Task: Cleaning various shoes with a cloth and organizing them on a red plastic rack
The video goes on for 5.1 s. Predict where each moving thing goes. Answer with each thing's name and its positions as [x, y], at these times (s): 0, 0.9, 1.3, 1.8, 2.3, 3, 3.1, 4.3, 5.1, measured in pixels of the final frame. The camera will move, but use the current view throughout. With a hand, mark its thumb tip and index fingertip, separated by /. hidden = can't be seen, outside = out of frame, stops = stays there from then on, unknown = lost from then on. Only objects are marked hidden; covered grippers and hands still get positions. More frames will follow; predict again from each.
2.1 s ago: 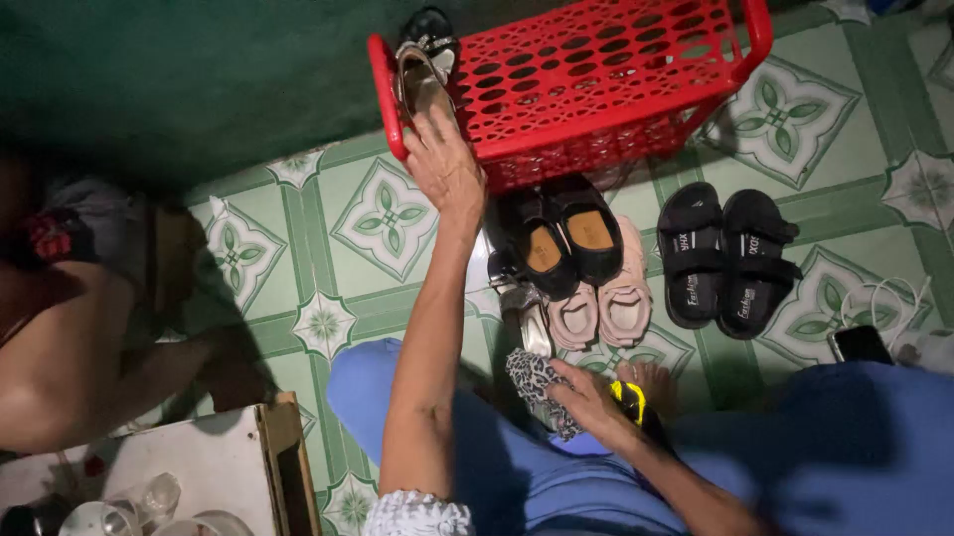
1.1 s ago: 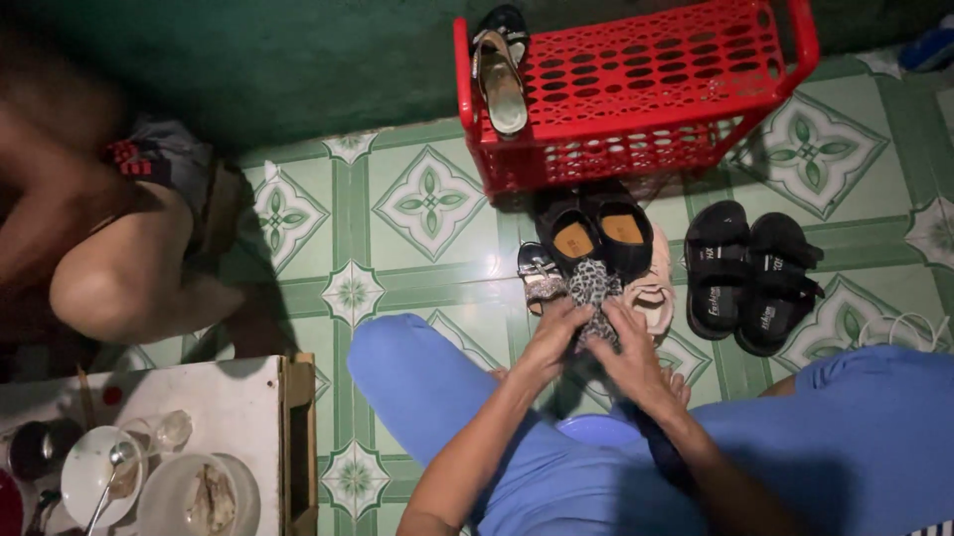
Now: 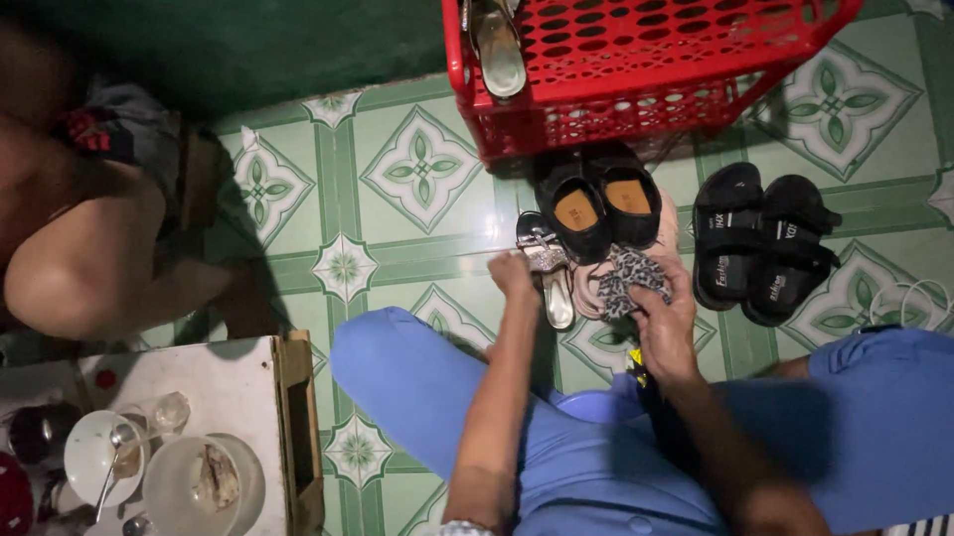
black heeled sandal with glittery strap: [546, 265] [539, 261] [518, 217] [537, 230] [550, 250] [546, 257] [547, 259] [548, 279] [546, 270]
leopard-print cloth: [630, 281] [613, 292] [617, 277] [636, 255] [612, 267] [606, 274] [608, 271] [659, 288] [591, 236]
left hand: [522, 255]/[516, 260] [524, 256]/[533, 246] [479, 223]/[507, 193] [503, 233]/[538, 196] [530, 254]/[564, 223] [522, 257]/[551, 225] [523, 260]/[556, 226] [524, 264]/[564, 214] [582, 260]/[577, 246]
right hand: [634, 291]/[650, 264] [612, 296]/[623, 268] [617, 286]/[629, 257] [629, 272]/[647, 235] [603, 258]/[607, 217] [593, 265]/[591, 252] [597, 264]/[603, 235] [665, 275]/[663, 225] [599, 244]/[573, 221]

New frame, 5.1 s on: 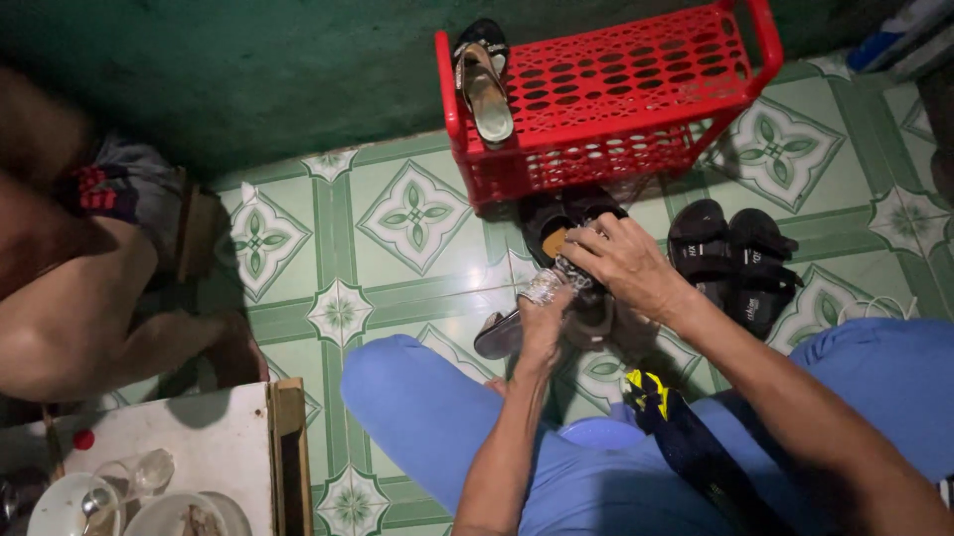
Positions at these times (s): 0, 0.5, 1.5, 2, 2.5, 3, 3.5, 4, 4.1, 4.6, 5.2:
black heeled sandal with glittery strap: [543, 293] [540, 296] [550, 293] [559, 294] [586, 299] [558, 299] [563, 289] [557, 292] [554, 286] [561, 278] [574, 274]
leopard-print cloth: [581, 261] [571, 271] [591, 257] [577, 271] [502, 320] [567, 267] [612, 219] [589, 224] [579, 233] [613, 241] [595, 238]
left hand: [571, 288]/[565, 276] [531, 272]/[537, 258] [587, 294]/[584, 286] [600, 308]/[597, 298] [614, 326]/[614, 306] [600, 300]/[595, 287] [570, 280]/[581, 262] [561, 276]/[568, 254] [555, 271]/[564, 253] [539, 258]/[556, 234] [545, 255]/[563, 229]
right hand: [589, 268]/[565, 247] [591, 298]/[575, 263] [611, 259]/[588, 242] [599, 271]/[577, 256] [519, 329]/[491, 317] [586, 277]/[565, 264] [631, 243]/[619, 213] [593, 261]/[575, 231] [592, 263]/[572, 237] [619, 256]/[619, 231] [600, 254]/[604, 233]

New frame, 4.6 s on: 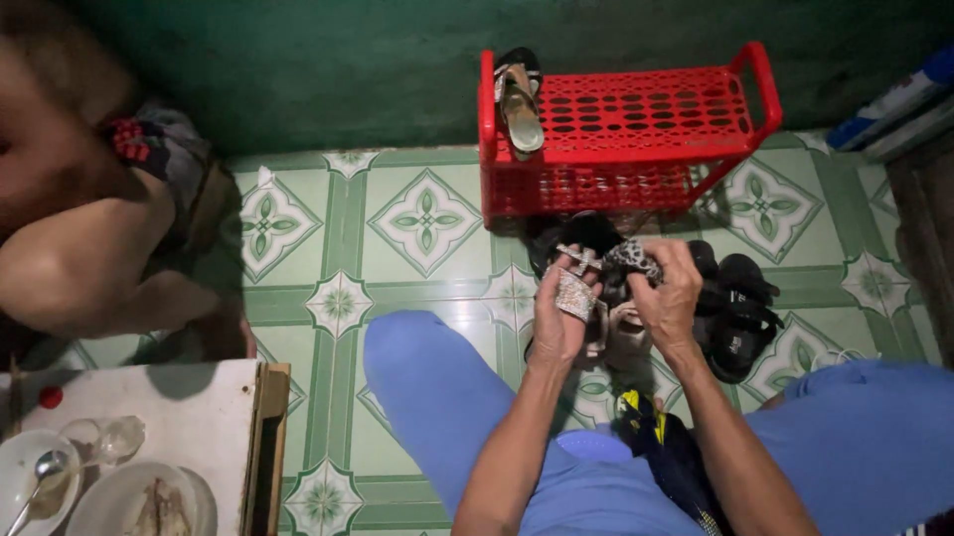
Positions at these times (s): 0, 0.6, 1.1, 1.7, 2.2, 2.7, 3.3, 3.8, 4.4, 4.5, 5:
black heeled sandal with glittery strap: [575, 292] [590, 287] [576, 277] [553, 264] [597, 274] [628, 278] [686, 262] [623, 284] [625, 277] [622, 275] [625, 287]
leopard-print cloth: [632, 259] [617, 252] [636, 232] [587, 331] [619, 316] [663, 311] [727, 302] [678, 310] [705, 292] [687, 285] [651, 310]
left hand: [556, 269]/[574, 250] [565, 265]/[584, 244] [546, 261]/[561, 228] [514, 255]/[533, 218] [569, 257]/[586, 227] [613, 263]/[637, 242] [606, 271]/[612, 272] [558, 260]/[614, 244] [572, 250]/[616, 237] [571, 250]/[622, 236] [571, 259]/[617, 251]
right hand: [635, 273]/[638, 249] [619, 269]/[626, 248] [644, 248]/[651, 222] [579, 346]/[584, 315] [603, 315]/[620, 300] [653, 306]/[649, 299] [716, 284]/[712, 281] [658, 304]/[661, 298] [714, 311]/[728, 290] [690, 326]/[693, 286] [641, 345]/[650, 319]

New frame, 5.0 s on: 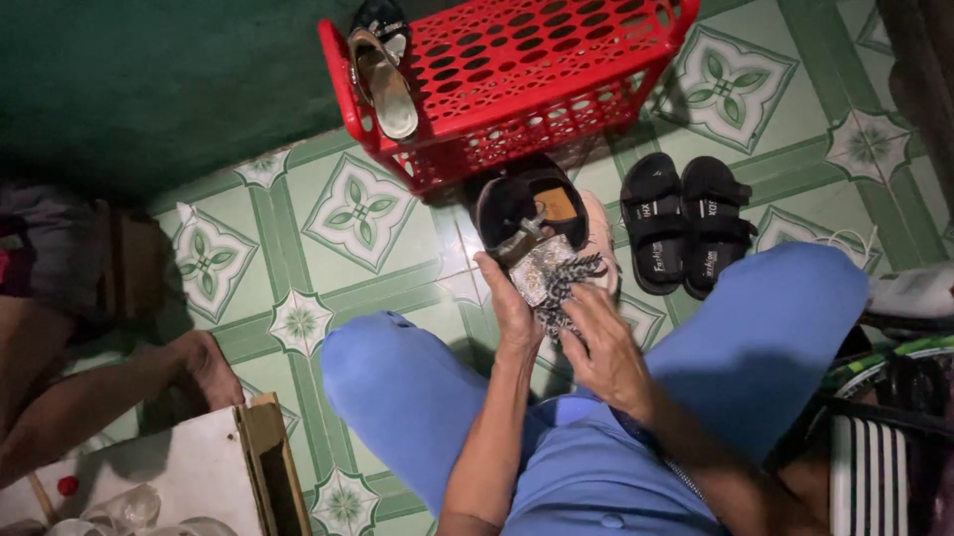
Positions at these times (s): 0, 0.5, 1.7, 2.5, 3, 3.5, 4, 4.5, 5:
black heeled sandal with glittery strap: [541, 268] [547, 279] [542, 279] [487, 271] [534, 279] [538, 286] [544, 302] [520, 279] [527, 253]
leopard-print cloth: [568, 292] [550, 309] [523, 248] [558, 317] [608, 262] [606, 241] [521, 246] [603, 235] [588, 235]
left hand: [475, 256]/[527, 228] [481, 266]/[524, 242] [480, 260]/[526, 235] [430, 270]/[492, 231] [475, 260]/[538, 238] [485, 255]/[547, 237] [525, 272]/[552, 265] [465, 261]/[523, 238] [451, 267]/[499, 238]
right hand: [565, 332]/[568, 303] [551, 330]/[542, 299] [531, 315]/[520, 296] [587, 337]/[585, 306] [631, 251]/[612, 226] [619, 250]/[619, 244] [534, 289]/[513, 274] [594, 227]/[603, 205] [562, 239]/[563, 243]

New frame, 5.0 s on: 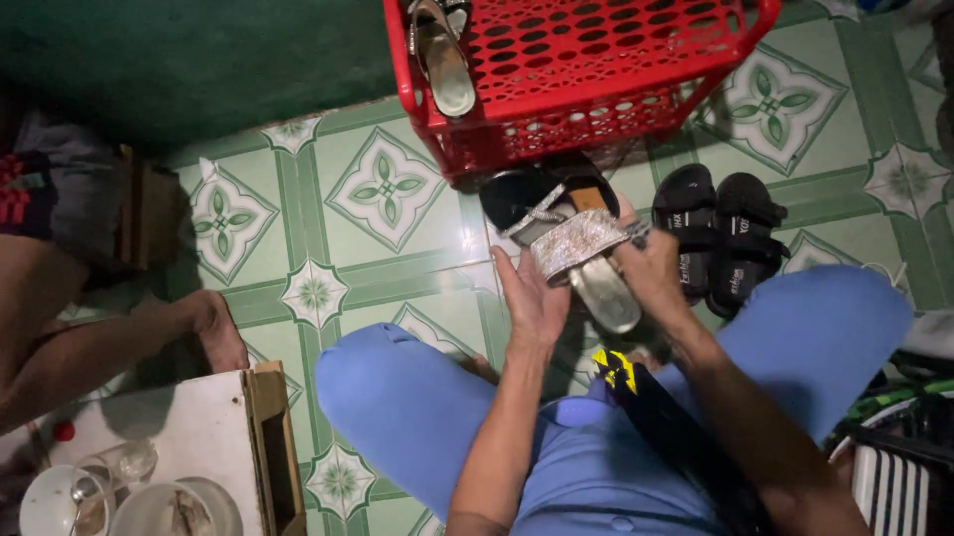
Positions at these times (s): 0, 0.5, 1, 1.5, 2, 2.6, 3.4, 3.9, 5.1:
black heeled sandal with glittery strap: [575, 247] [548, 46] [505, 25] [510, 38] stops
leopard-print cloth: [638, 237] [600, 98] [552, 71] [577, 95] [560, 254] [587, 334] [603, 274] [585, 241] [567, 304]
black leather shoe with tan insole: [534, 210] [534, 210] [534, 210] [534, 210] [534, 210] [534, 210] [534, 210] [534, 210] [488, 233]
left hand: [494, 251]/[544, 229] [561, 251]/[580, 240] [556, 252]/[572, 241] [558, 250]/[571, 242] [529, 250]/[549, 240] [590, 287]/[598, 280] [579, 267]/[592, 258] [584, 280]/[577, 263] [511, 264]/[512, 255]
right hand: [611, 237]/[610, 242] [587, 57]/[588, 56] [541, 31]/[540, 30] [562, 47]/[580, 62] [560, 255]/[562, 249] [594, 275]/[584, 237] [604, 272]/[615, 251] [582, 242]/[589, 223] [552, 311]/[547, 297]

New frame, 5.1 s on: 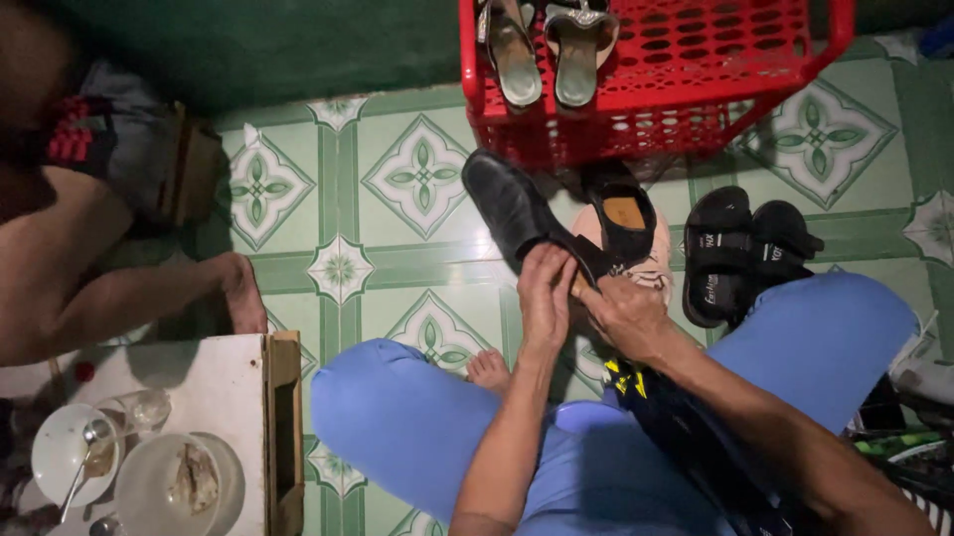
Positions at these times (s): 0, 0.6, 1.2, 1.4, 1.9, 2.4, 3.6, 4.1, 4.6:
leopard-print cloth: [604, 305] [564, 361] [565, 235] [586, 286] [623, 156] [554, 243] [612, 179] [663, 249] [549, 280]
black leather shoe with tan insole: [529, 226] [509, 242] [513, 228] [521, 231] [571, 256] [554, 243] [575, 275] [552, 290] [607, 291]
left hand: [549, 260]/[550, 251] [494, 252]/[506, 231] [496, 257]/[518, 232] [493, 257]/[523, 230] [547, 269]/[571, 245] [487, 269]/[535, 248] [549, 270]/[590, 247] [609, 298]/[604, 296] [615, 329]/[617, 299]
right hand: [586, 311]/[584, 296] [558, 370]/[560, 346] [550, 278]/[537, 249] [574, 317]/[557, 295] [594, 180]/[604, 156] [546, 296]/[534, 278] [585, 218]/[611, 195] [586, 253]/[580, 237] [505, 332]/[491, 323]

